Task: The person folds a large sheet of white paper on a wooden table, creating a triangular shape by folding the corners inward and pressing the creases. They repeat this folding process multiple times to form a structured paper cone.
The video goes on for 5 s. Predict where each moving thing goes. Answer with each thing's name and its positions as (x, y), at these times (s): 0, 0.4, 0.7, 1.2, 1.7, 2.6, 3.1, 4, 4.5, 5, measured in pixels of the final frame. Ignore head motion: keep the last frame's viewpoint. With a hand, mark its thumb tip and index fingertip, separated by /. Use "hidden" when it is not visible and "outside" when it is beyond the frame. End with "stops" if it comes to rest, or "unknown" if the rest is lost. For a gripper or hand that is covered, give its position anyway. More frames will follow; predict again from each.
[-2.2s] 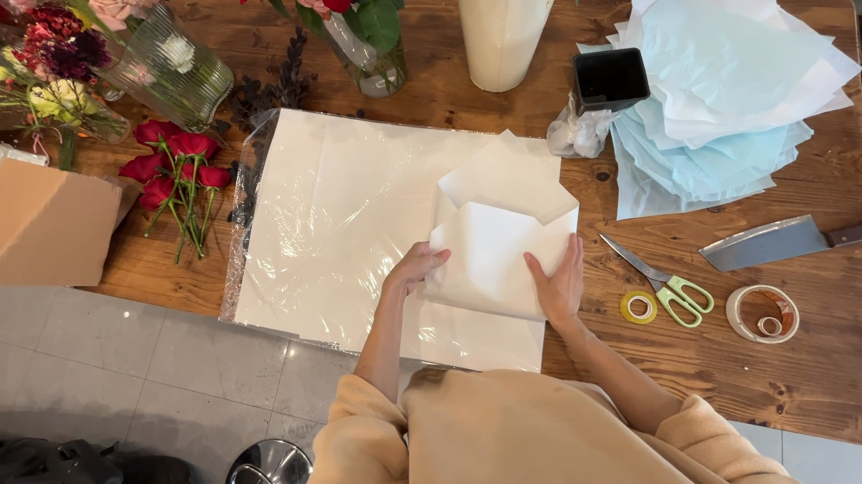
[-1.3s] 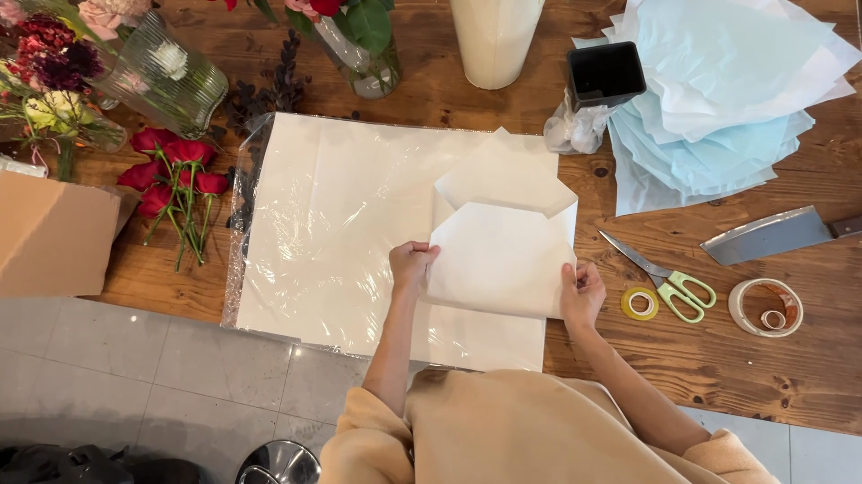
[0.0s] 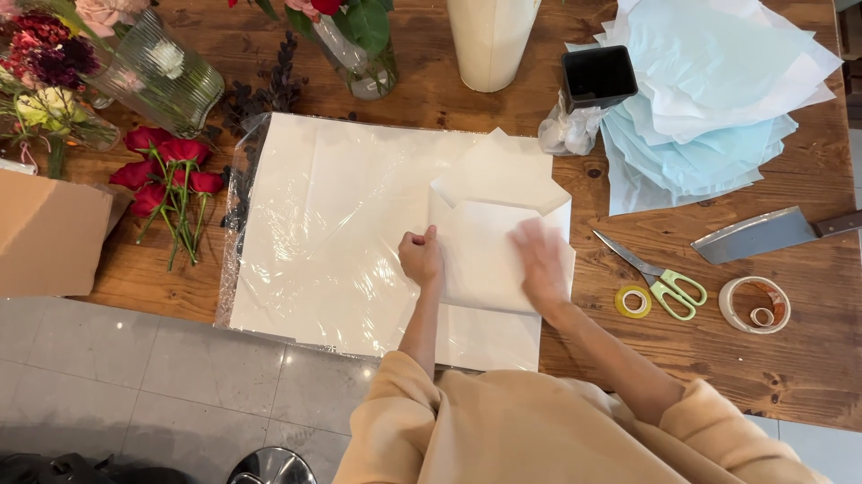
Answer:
left hand: (433, 230)/(428, 243) (443, 232)/(434, 210) (451, 287)/(444, 262) (442, 262)/(432, 254) (436, 240)/(432, 240) (432, 259)/(428, 259) (432, 244)/(429, 246) (437, 251)/(432, 255) (434, 288)/(426, 289) (432, 251)/(427, 251)
right hand: (531, 265)/(509, 237) (463, 285)/(452, 264) (466, 279)/(450, 257) (469, 281)/(453, 258) (470, 282)/(455, 258) (469, 281)/(453, 259) (468, 279)/(454, 256) (467, 278)/(453, 255) (469, 284)/(453, 261) (466, 291)/(454, 263)

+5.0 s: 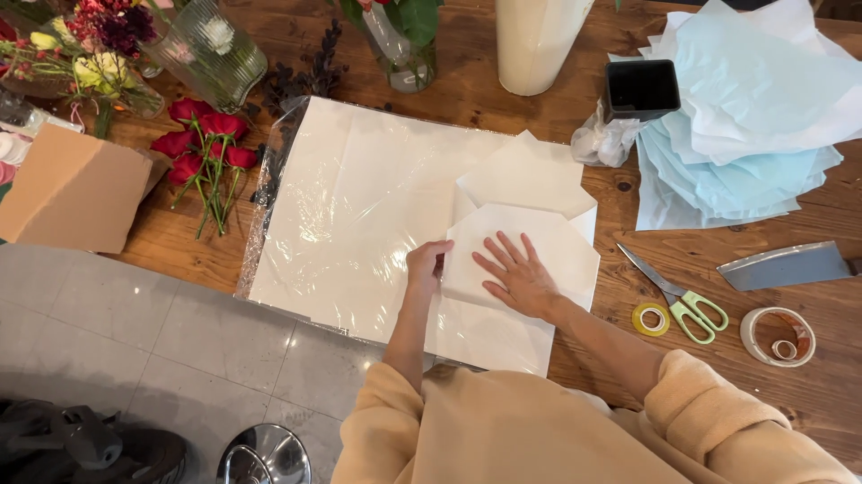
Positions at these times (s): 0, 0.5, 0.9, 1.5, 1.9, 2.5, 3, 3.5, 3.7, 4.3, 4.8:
left hand: (452, 243)/(447, 243) (454, 212)/(449, 212) (488, 237)/(478, 209) (532, 264)/(509, 224) (532, 262)/(510, 223) (531, 261)/(510, 224) (531, 263)/(511, 225) (529, 261)/(508, 224) (529, 259)/(507, 222) (521, 248)/(505, 220) (463, 233)/(447, 231)
right hand: (483, 285)/(473, 257) (483, 283)/(472, 256) (542, 276)/(551, 245) (581, 279)/(589, 281) (588, 255)/(591, 260) (591, 290)/(592, 290) (590, 307)/(587, 306) (590, 277)/(587, 274) (588, 264)/(586, 263) (540, 266)/(536, 237) (563, 243)/(596, 230)

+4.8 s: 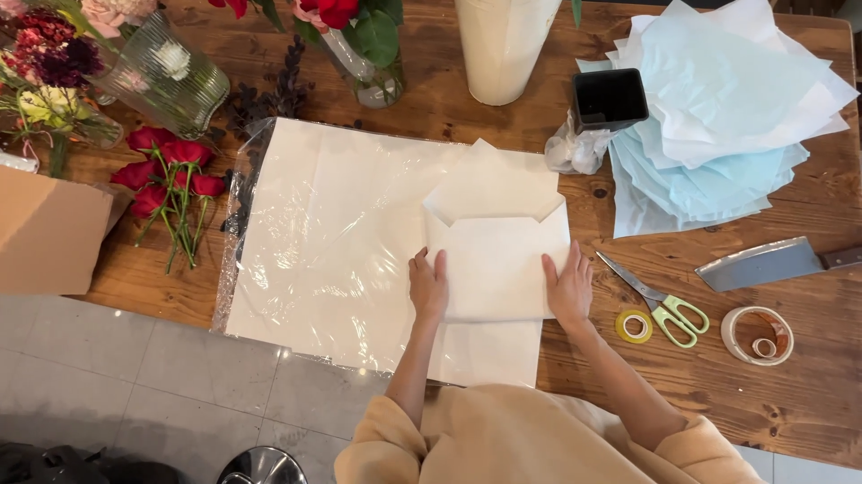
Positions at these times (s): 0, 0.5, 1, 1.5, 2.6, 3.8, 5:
folded white paper envelope holder: (497, 245) (498, 243) (497, 246) (500, 245) (518, 270) (515, 282) (528, 304)
left hand: (442, 253)/(426, 251) (436, 248)/(425, 246) (434, 266)/(426, 269) (437, 265)/(425, 261) (432, 329)/(435, 304) (429, 350)/(463, 330) (443, 379)/(470, 370)
right hand: (544, 258)/(575, 241) (559, 245)/(568, 259) (577, 247)/(572, 255) (576, 247)/(574, 259) (594, 277)/(584, 272) (612, 246)/(596, 238) (589, 243)/(571, 237)

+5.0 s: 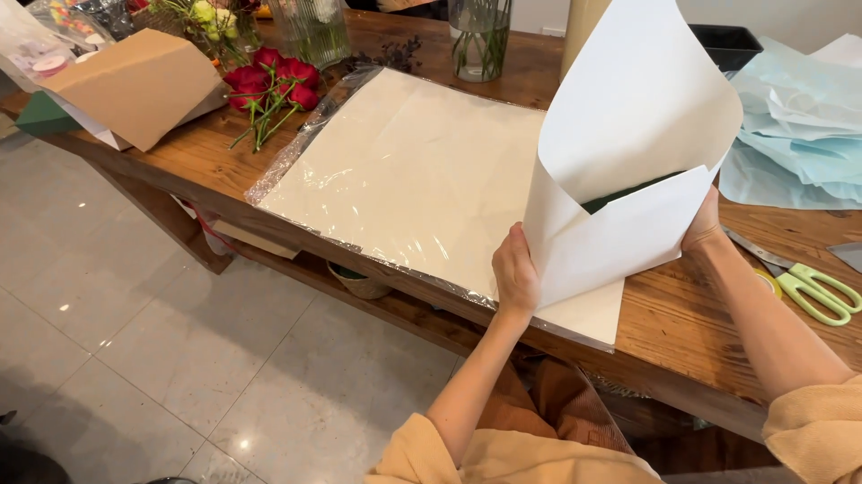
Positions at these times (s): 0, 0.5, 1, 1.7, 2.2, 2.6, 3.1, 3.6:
folded white paper envelope holder: (626, 191) (607, 177) (599, 174) (621, 162) (603, 173) (608, 179) stops
left hand: (512, 231)/(542, 249) (508, 172)/(522, 183) (502, 173)/(521, 182) (511, 165)/(530, 199) (575, 163)/(515, 184) (582, 163)/(519, 184) (578, 165)/(516, 183) (566, 159)/(521, 130)
right hand: (701, 154)/(675, 157) (721, 216)/(695, 212) (707, 209)/(681, 222) (756, 213)/(703, 224) (707, 172)/(671, 213) (658, 189)/(740, 155) (619, 204)/(608, 178) (638, 194)/(632, 177)

